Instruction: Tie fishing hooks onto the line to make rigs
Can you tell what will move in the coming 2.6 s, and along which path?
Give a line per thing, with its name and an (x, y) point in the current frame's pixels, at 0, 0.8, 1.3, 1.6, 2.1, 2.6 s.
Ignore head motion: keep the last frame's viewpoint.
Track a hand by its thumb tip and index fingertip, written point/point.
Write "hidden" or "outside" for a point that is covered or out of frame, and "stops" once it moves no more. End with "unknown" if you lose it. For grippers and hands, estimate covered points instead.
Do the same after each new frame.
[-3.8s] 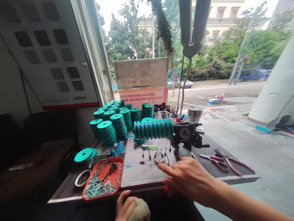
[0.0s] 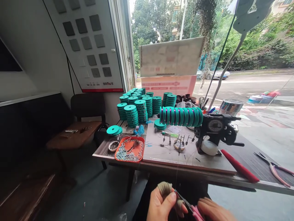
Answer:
fishing line rig with dark sinker: (177, 178) (176, 178) (176, 178) (175, 173) (176, 174) (186, 164)

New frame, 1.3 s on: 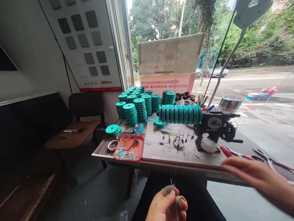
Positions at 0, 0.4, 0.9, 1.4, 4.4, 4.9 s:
fishing line rig with dark sinker: (175, 176) (175, 172) (175, 172) (185, 162) hidden hidden
right hand: (214, 173)/(209, 174) (171, 179)/(172, 184) (169, 178)/(174, 187) (185, 168)/(186, 175) unknown

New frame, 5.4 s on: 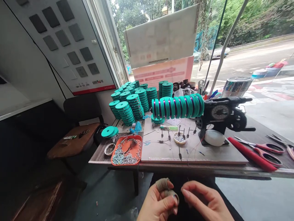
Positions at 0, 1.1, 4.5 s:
fishing line rig with dark sinker: (181, 175) (174, 174) (172, 165)
left hand: (176, 199)/(173, 187) (175, 195)/(172, 197) (166, 191)/(165, 192)
right hand: (183, 190)/(184, 198) (172, 191)/(174, 200) (171, 154)/(170, 159)

